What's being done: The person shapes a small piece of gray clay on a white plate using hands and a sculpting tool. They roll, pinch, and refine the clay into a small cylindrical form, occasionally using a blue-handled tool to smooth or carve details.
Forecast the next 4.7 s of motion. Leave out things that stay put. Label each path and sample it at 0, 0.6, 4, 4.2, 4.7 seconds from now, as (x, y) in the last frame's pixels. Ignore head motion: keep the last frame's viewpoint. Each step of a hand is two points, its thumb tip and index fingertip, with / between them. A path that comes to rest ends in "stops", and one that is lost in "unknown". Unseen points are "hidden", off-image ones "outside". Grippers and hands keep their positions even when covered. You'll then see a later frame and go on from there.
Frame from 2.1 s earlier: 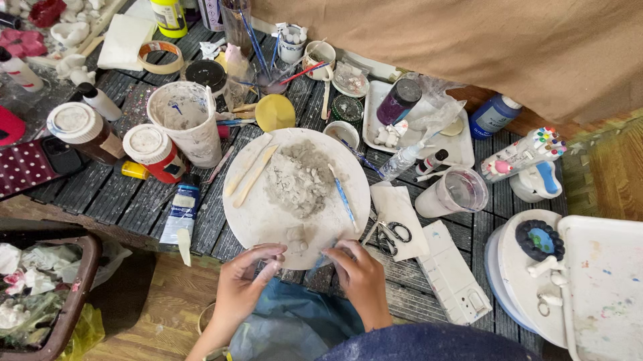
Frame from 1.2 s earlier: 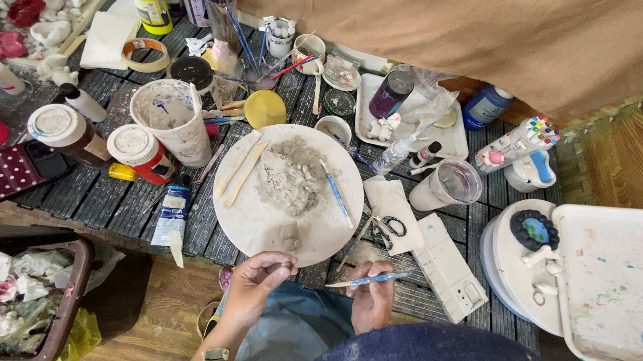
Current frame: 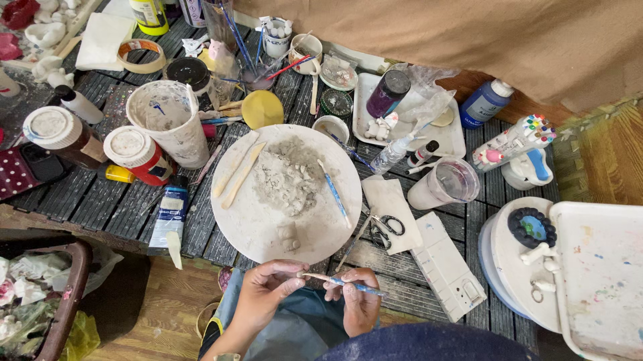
blue-handled sculpting tool: (344, 284) (342, 285) (321, 247) (321, 247) (319, 203)
small piece of gray clay: (300, 275) (299, 273) hidden hidden (299, 179)
left hand: (299, 283)/(300, 270) (298, 281)/(298, 267) (276, 240)/(279, 228) (270, 226)/(273, 212) (303, 188)/(297, 165)
right hand: (348, 284)/(346, 279) (345, 285)/(345, 281) (311, 252)/(315, 236) (316, 246)/(317, 226) (336, 187)/(334, 179)

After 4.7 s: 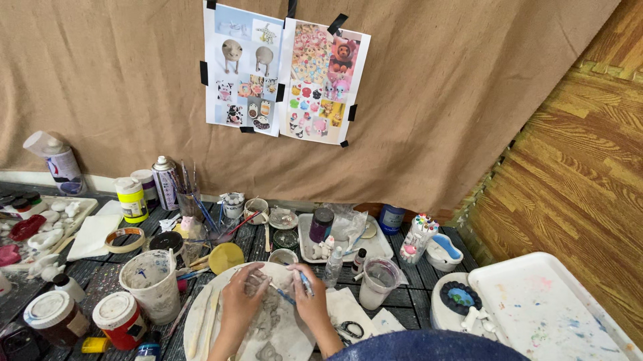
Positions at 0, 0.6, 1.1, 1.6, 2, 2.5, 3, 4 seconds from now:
blue-handled sculpting tool: (280, 292) (298, 282) (294, 291) (293, 293) (293, 293) (292, 293) (292, 292) (292, 298)
small piece of gray clay: (262, 277) (270, 283) (267, 281) (268, 283) (269, 283) (269, 283) (267, 283) (248, 326)
left hand: (267, 283)/(260, 266) (270, 290)/(264, 276) (263, 289)/(261, 274) (265, 290)/(262, 276) (266, 291)/(264, 277) (266, 291)/(264, 278) (266, 290)/(264, 276) (249, 334)/(242, 319)
right hand: (291, 275)/(288, 270) (292, 274)/(289, 266) (287, 282)/(287, 274) (287, 283)/(285, 274) (286, 283)/(284, 276) (286, 284)/(284, 276) (286, 281)/(284, 275) (287, 316)/(298, 319)

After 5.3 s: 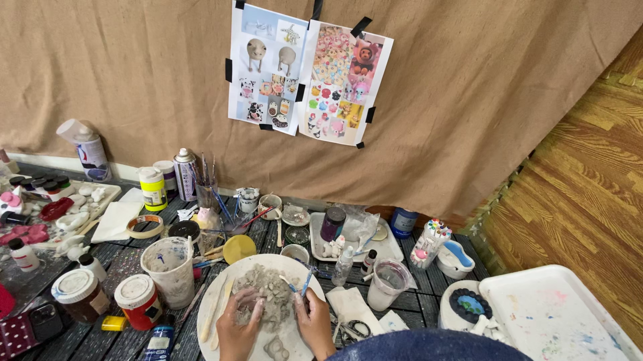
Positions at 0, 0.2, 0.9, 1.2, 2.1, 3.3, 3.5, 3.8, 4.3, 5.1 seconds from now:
blue-handled sculpting tool: (306, 284) (307, 283) (314, 291) (317, 293) (296, 306) (297, 307) (302, 303) (292, 310) (263, 287) (274, 291)
small piece of gray clay: (259, 297) (260, 296) (257, 300) (275, 285) hidden hidden hidden hidden (240, 284) (245, 279)
left hand: (261, 303)/(251, 291) (261, 303)/(251, 291) (261, 303)/(251, 288) (276, 292)/(269, 275) (268, 289)/(260, 273) (269, 289)/(259, 272) (269, 290)/(260, 273) (263, 288)/(253, 273) (246, 287)/(235, 272) (248, 283)/(234, 270)
right hand: (296, 295)/(296, 294) (296, 295)/(297, 297) (300, 294)/(300, 292) (300, 290)/(303, 288) (280, 300)/(292, 289) (283, 292)/(294, 290) (289, 289)/(300, 285) (276, 298)/(288, 290) (248, 286)/(256, 276) (255, 285)/(268, 277)

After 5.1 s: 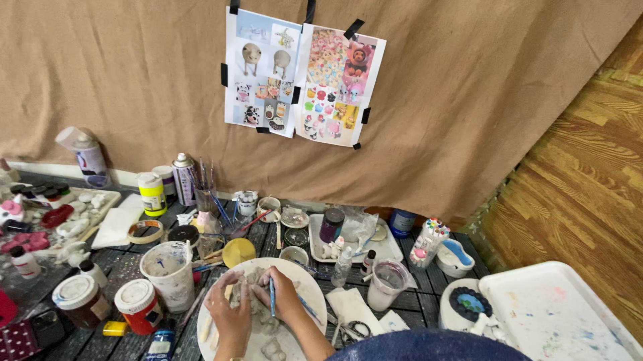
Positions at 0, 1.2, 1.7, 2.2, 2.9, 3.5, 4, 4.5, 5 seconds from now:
blue-handled sculpting tool: (272, 296) (272, 300) (279, 296) (327, 314) (293, 317) stops
small piece of gray clay: (243, 284) (244, 282) (245, 281) (250, 286) (234, 339) (252, 342) (242, 342) stops
left hand: (246, 287)/(232, 275) (248, 287)/(234, 274) (249, 286)/(236, 274) (253, 290)/(239, 272) (237, 346)/(227, 320) (250, 352)/(243, 330) (243, 349)/(227, 328) stops
right hand: (253, 290)/(266, 282) (255, 288)/(265, 284) (263, 280)/(271, 279) (314, 318)/(315, 329) (312, 326)/(316, 309) (313, 339)/(322, 320) (288, 293)/(287, 276) (306, 274)/(307, 255) (321, 276)/(323, 267)

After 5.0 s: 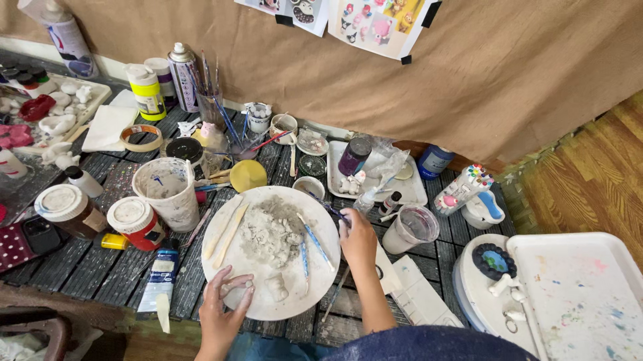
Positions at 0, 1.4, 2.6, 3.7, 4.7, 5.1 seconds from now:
small piece of gray clay: (249, 284) (254, 280) (277, 262) (266, 286) (282, 291) (281, 291)
thin dark blue paintbrush: (333, 211) (348, 239) (358, 290) (354, 212) (326, 203) (326, 203)
left hand: (251, 291)/(230, 267) (257, 285)/(238, 262) (277, 271)/(263, 247) (267, 292)/(264, 281) (279, 305)/(281, 292) (281, 301)/(267, 275)
right hand: (340, 221)/(344, 211) (372, 256)/(370, 252) (380, 305)/(379, 300) (359, 219)/(359, 214) (305, 292)/(307, 281) (301, 294)/(302, 286)

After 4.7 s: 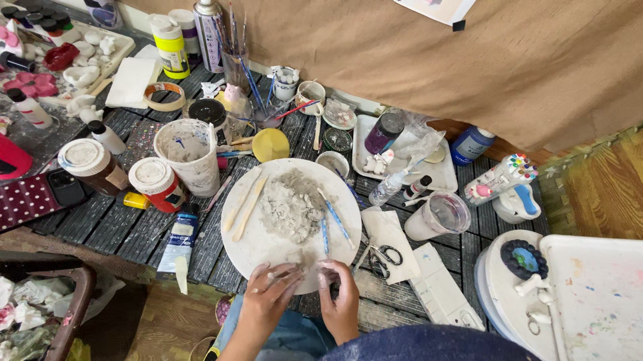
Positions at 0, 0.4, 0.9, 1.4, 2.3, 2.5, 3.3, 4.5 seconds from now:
small piece of gray clay: (298, 273) (298, 272) (298, 273) (296, 272) (292, 273) (291, 273) (295, 273) (283, 271)
left hand: (295, 287)/(298, 273) (296, 282)/(284, 255) (295, 284)/(284, 261) (293, 281)/(283, 262) (287, 289)/(285, 272) (289, 291)/(288, 277) (297, 292)/(290, 275) (279, 283)/(272, 268)
right hand: (322, 275)/(324, 264) (318, 278)/(319, 269) (310, 279)/(309, 266) (305, 277)/(307, 267) (300, 281)/(304, 267) (297, 279)/(301, 267) (306, 274)/(305, 263) (291, 277)/(292, 265)

